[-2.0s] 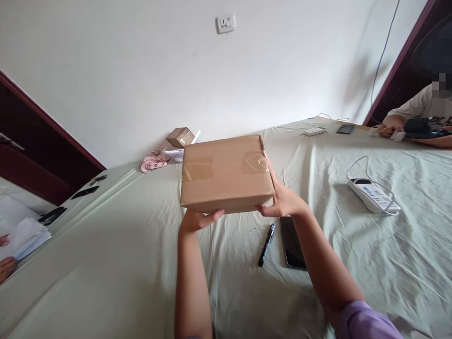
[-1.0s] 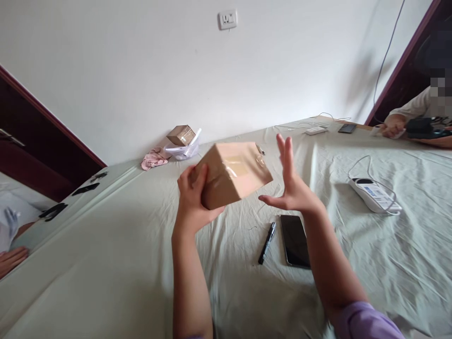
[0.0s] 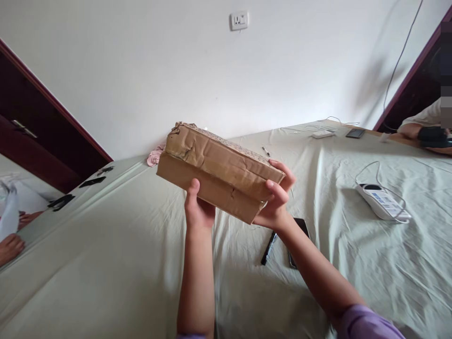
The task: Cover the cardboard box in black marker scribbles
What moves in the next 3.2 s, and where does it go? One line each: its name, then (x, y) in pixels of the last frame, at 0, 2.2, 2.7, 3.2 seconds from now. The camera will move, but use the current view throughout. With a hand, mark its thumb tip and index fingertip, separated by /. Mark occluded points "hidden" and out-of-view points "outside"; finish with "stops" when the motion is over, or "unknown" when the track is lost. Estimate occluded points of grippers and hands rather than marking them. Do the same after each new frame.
cardboard box with black scribbles: (218, 172) (256, 166) (252, 170) (251, 172)
left hand: (193, 176)/(199, 161) (233, 194)/(228, 184) (225, 196)/(228, 169) (225, 191)/(227, 168)

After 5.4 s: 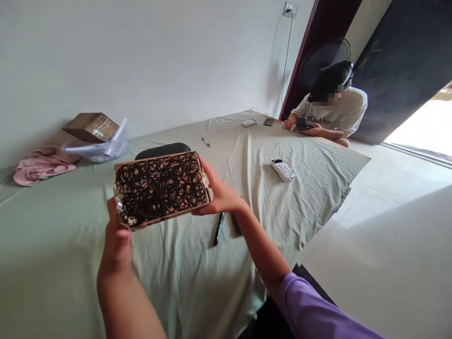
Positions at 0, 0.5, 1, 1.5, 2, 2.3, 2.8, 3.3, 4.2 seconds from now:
cardboard box with black scribbles: (162, 189) (163, 223) (171, 212) (175, 211) (173, 205) (174, 207) stops
black marker: (219, 229) (219, 229) (219, 229) (218, 230) (222, 207) (223, 204) (217, 200) (175, 221) (169, 211)
right hand: (191, 219)/(194, 154) (202, 234)/(198, 193) (227, 214)/(216, 208) (224, 222)/(215, 222) (222, 213)/(222, 214) (221, 213)/(224, 214) (215, 204)/(211, 205) (154, 215)/(156, 213) (153, 213)/(153, 214)

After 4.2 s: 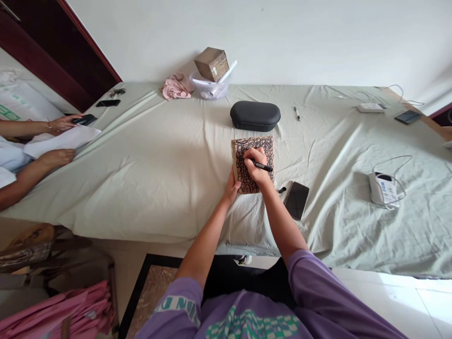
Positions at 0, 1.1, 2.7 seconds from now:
black marker: (261, 166) (306, 203) (285, 183)
right hand: (246, 160)/(245, 161) (300, 198)/(295, 194) (278, 188)/(279, 187)

